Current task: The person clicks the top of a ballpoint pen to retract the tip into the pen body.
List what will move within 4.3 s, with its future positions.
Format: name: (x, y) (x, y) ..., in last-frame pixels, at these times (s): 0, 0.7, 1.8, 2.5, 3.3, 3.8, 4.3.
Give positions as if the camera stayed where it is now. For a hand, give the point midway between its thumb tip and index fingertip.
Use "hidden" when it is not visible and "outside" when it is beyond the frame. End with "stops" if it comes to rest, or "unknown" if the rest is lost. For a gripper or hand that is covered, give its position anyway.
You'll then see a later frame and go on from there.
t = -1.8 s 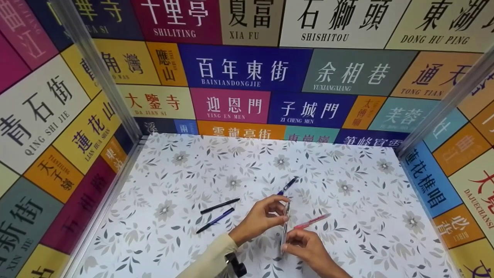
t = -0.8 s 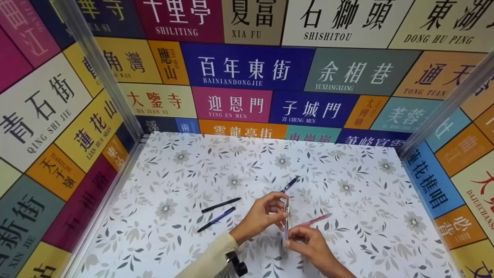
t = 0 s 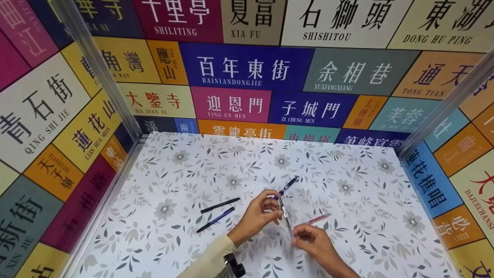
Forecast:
clear pen with black cap: (286, 220) (288, 220) (291, 227) (298, 229) (306, 231) (311, 232) (312, 232)
left hand: (288, 200) (285, 205) (286, 223) (293, 227) (299, 229) (303, 230) (305, 230)
right hand: (296, 233) (303, 227) (313, 226) (320, 226) (325, 226) (327, 228) (329, 227)

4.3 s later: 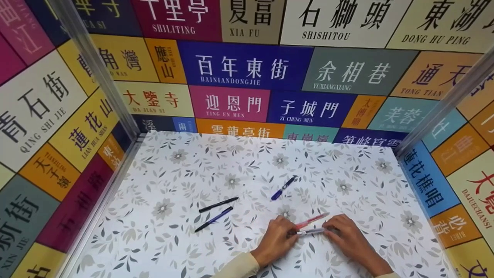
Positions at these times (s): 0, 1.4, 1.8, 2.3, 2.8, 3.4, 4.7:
left hand: (303, 229) (305, 231) (305, 231) (302, 229) (295, 222) (289, 217) (281, 197)
right hand: (327, 227) (330, 227) (329, 227) (330, 226) (331, 219) (326, 210) (313, 195)

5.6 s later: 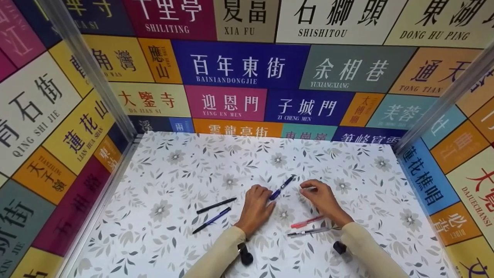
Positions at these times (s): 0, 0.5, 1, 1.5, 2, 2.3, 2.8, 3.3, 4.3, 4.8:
blue pen with white label: (282, 188) (282, 188) (281, 188) (281, 188) (282, 196) (285, 199) (285, 200) (283, 203) (286, 211) (288, 215)
left hand: (278, 194) (278, 195) (277, 194) (276, 193) (275, 195) (277, 199) (277, 200) (273, 201) (276, 203) (281, 203)
right hand: (305, 185) (303, 182) (299, 180) (299, 181) (300, 181) (300, 183) (300, 187) (300, 198) (305, 212) (307, 221)

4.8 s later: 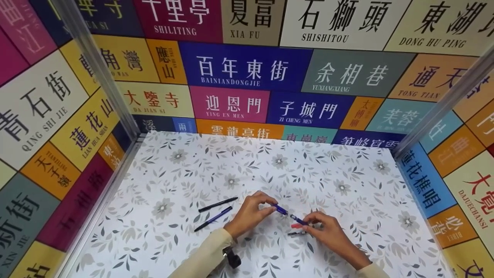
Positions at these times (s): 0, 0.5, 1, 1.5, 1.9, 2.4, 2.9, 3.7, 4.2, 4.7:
left hand: (282, 203) (286, 199) (292, 193) (295, 194) (296, 197) (296, 199) (298, 200) (300, 203) stops
right hand: (307, 220) (304, 225) (301, 226) (295, 229) (293, 231) stops

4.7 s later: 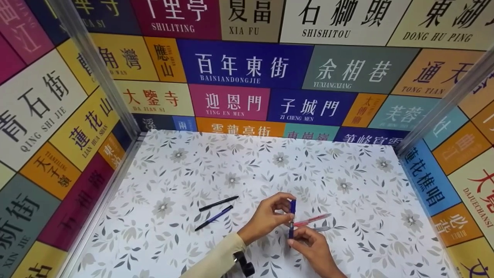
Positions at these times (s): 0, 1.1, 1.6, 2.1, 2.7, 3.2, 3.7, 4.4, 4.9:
blue pen with white label: (292, 219) (291, 217) (288, 216) (287, 215) (288, 212) (289, 212) (289, 213) (285, 209) (279, 208)
left hand: (300, 204) (298, 200) (292, 198) (287, 195) (281, 195) (282, 197) (279, 204) (271, 206) (264, 207)
right hand: (295, 234) (297, 233) (296, 232) (298, 229) (301, 223) (303, 222) (301, 217) (297, 208) (291, 206)

